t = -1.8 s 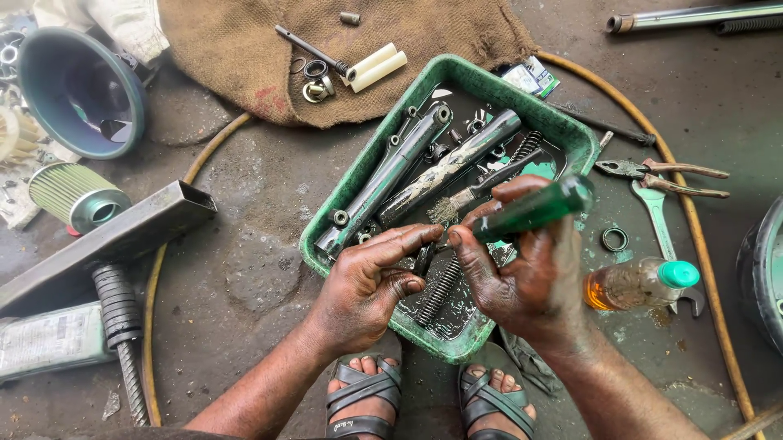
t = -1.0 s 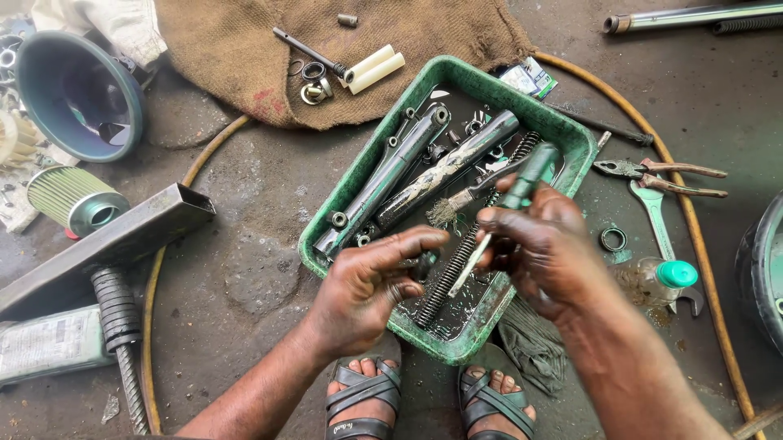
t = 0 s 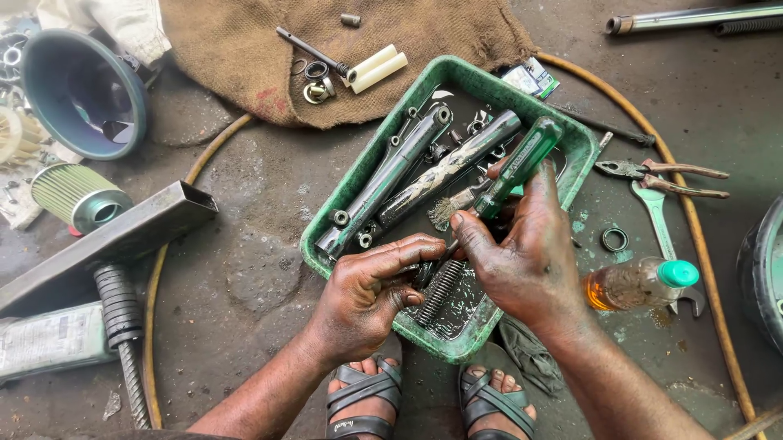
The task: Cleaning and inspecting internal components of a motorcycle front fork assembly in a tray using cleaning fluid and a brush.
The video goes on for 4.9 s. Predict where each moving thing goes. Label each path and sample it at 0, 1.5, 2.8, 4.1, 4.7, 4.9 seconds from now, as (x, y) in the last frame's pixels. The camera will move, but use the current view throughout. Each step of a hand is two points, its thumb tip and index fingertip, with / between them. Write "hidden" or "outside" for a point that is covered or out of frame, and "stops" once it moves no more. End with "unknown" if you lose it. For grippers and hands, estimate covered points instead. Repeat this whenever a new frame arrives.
green-handled screwdriver: (495, 193) (532, 209) (466, 312) (457, 320) (461, 343) (472, 346)
black fork seal ring: (426, 271) (398, 236) (402, 248) (380, 246) (373, 265) (373, 275)
left hand: (402, 293)/(442, 250) (370, 230)/(404, 215) (373, 237)/(416, 227) (350, 219)/(408, 234) (368, 227)/(388, 278) (378, 235)/(388, 300)
right hand: (460, 211)/(494, 170) (495, 206)/(538, 183) (415, 270)/(460, 278) (416, 293)/(423, 284) (419, 335)/(416, 319) (431, 341)/(425, 320)

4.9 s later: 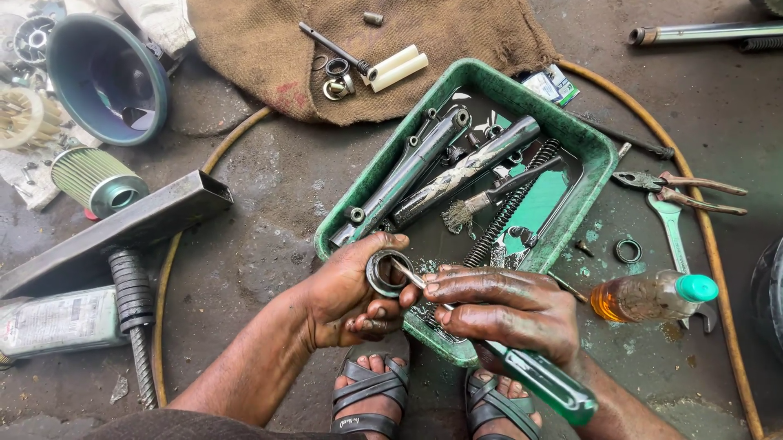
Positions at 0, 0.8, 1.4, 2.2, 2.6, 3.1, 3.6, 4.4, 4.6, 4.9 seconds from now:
green-handled screwdriver: (492, 347) (540, 289) (491, 274) (506, 220) (548, 227) (522, 225) (533, 218) (534, 236) (551, 228) (561, 224)
black fork seal ring: (389, 273) (415, 268) (423, 278) (430, 278) (433, 278) (436, 277) (441, 264) (435, 255) stops
left hand: (395, 234)/(403, 299) (404, 223)/(441, 280) (425, 235)/(437, 287) (440, 262)/(452, 288) (432, 252)/(455, 253) (434, 259)/(454, 252) (438, 275)/(459, 241) (423, 281)/(446, 232) (438, 283)/(441, 219) (438, 282)/(442, 225)
right hand: (450, 341)/(445, 319) (482, 275)/(495, 267) (442, 272)/(457, 259) (471, 238)/(480, 225) (511, 231)/(520, 217) (474, 243)/(493, 225) (490, 232)/(501, 219) (507, 237)/(507, 239) (515, 226)/(517, 226) (528, 223)/(541, 212)

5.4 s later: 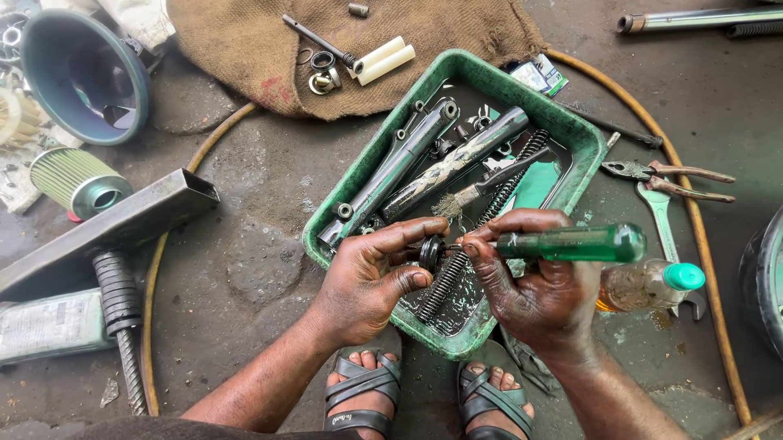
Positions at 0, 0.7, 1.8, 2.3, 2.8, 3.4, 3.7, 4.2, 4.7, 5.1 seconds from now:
green-handled screwdriver: (532, 244) (536, 219) (554, 219) (573, 222) (522, 272) (511, 243) (514, 212) (507, 219) (457, 264) (529, 223)
black fork seal ring: (431, 253) (429, 257) (416, 240) (417, 242) (422, 250) (423, 256) (423, 261) (426, 271) (427, 275) (410, 245)
left hand: (428, 283)/(443, 226) (420, 285)/(439, 232) (388, 235)/(414, 208) (387, 231)/(420, 216) (400, 234)/(436, 226) (432, 279)/(437, 236) (434, 287)/(439, 239) (432, 300)/(447, 247) (440, 299)/(453, 259) (425, 280)/(418, 213)
right hand: (473, 250)/(498, 230) (485, 224)/(507, 210) (511, 219)/(526, 209) (526, 217)/(541, 204) (467, 257)/(483, 243) (458, 240)/(477, 232) (464, 221)/(486, 208) (474, 225)/(486, 219) (466, 241)/(463, 248) (498, 221)/(506, 222)

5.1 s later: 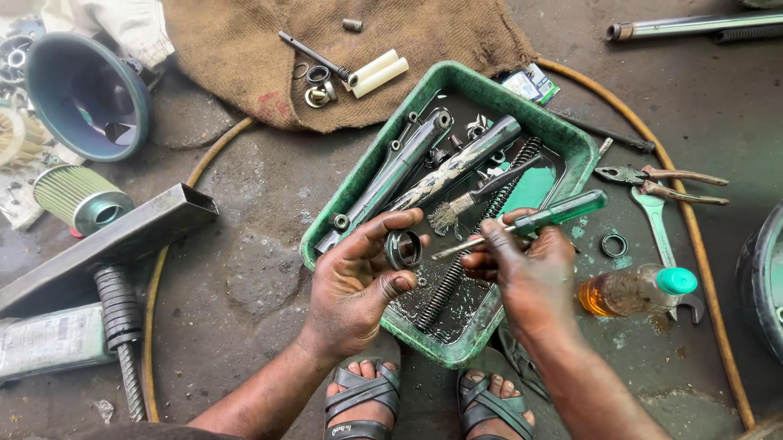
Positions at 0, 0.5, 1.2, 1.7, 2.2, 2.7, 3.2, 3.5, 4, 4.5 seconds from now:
green-handled screwdriver: (524, 225) (553, 220) (518, 268) (491, 297) (506, 275) (506, 253) (478, 244) (526, 220) (522, 222) (512, 226)
black fork seal ring: (404, 249) (407, 248) (417, 250) (408, 255) (399, 270) (393, 288) (407, 320) (409, 296) (413, 285) (414, 288)
left hand: (419, 284)/(411, 217) (407, 259)/(417, 222) (385, 238)/(429, 231) (376, 230)/(430, 245) (382, 229)/(419, 290) (399, 245)/(400, 320) (411, 266)/(448, 315) (403, 243)/(428, 321) (402, 236)/(439, 293) (406, 239)/(439, 294)
right hand: (492, 224)/(501, 225) (508, 217)/(525, 207) (462, 251)/(491, 242) (434, 272)/(459, 266) (444, 268)/(465, 264) (451, 264)/(478, 246) (457, 260)/(460, 243) (487, 229)/(498, 214) (487, 227)/(500, 216) (476, 236)/(486, 225)

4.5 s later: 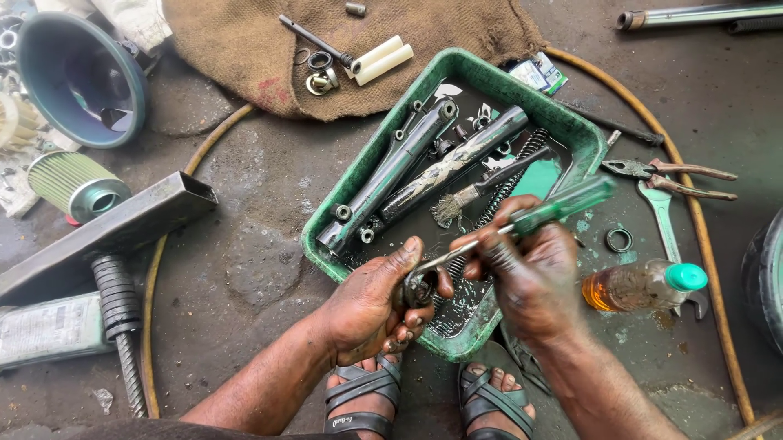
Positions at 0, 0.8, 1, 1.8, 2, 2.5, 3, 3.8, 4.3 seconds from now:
green-handled screwdriver: (520, 224) (506, 244) (540, 227) (531, 229) (505, 247) (539, 226) (519, 265) (533, 240) (500, 229)
black fork seal ring: (418, 286) (418, 284) (421, 282) (421, 279) (418, 268) (406, 254) (415, 260) (417, 272) (425, 274)
left hand: (410, 236)/(444, 292) (411, 237)/(441, 295) (414, 236)/(444, 286) (408, 235)/(447, 278) (399, 229)/(440, 270) (373, 220)/(432, 251) (383, 227)/(436, 248) (414, 247)/(438, 267) (420, 259)/(442, 266)
right hand: (483, 234)/(493, 222) (470, 254)/(483, 238) (496, 229)/(511, 220) (486, 230)/(503, 221) (456, 266)/(469, 250) (490, 233)/(505, 223) (461, 259)/(484, 244) (481, 243)/(504, 231) (456, 242)/(478, 227)

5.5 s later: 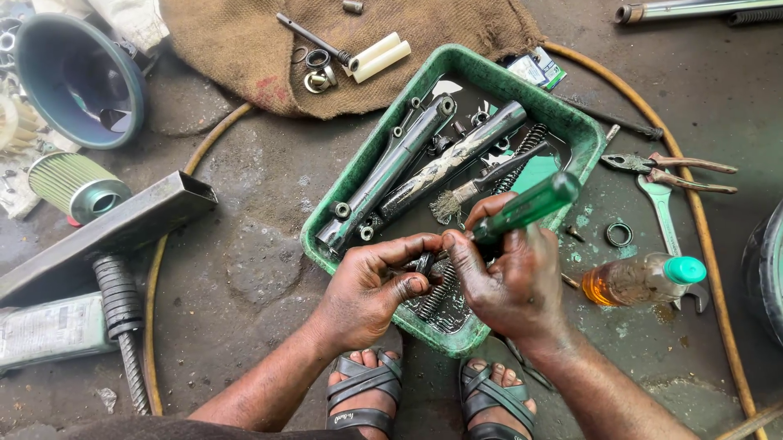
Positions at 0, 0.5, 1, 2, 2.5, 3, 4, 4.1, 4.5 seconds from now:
green-handled screwdriver: (502, 224) (505, 215) (529, 219) (489, 228) (515, 212) (499, 214) (543, 214) (556, 213) (542, 244)
black fork seal ring: (423, 264) (424, 266) (419, 255) (412, 253) (424, 260) (428, 267) (411, 245) stops
left hand: (429, 283)/(445, 243) (430, 289)/(442, 248) (425, 281)/(429, 238) (414, 276)/(423, 232) (423, 283)/(435, 235) (429, 298)/(452, 249) (401, 260)/(417, 217) (398, 250)/(412, 214) (376, 229)/(417, 222)
right hand: (450, 237)/(474, 222) (464, 224)/(480, 220) (492, 221)/(500, 216) (445, 250)/(454, 243) (462, 225)/(490, 204) (463, 223)/(475, 218) (498, 212)/(508, 211) (513, 206)/(523, 207) (483, 232)/(512, 225)

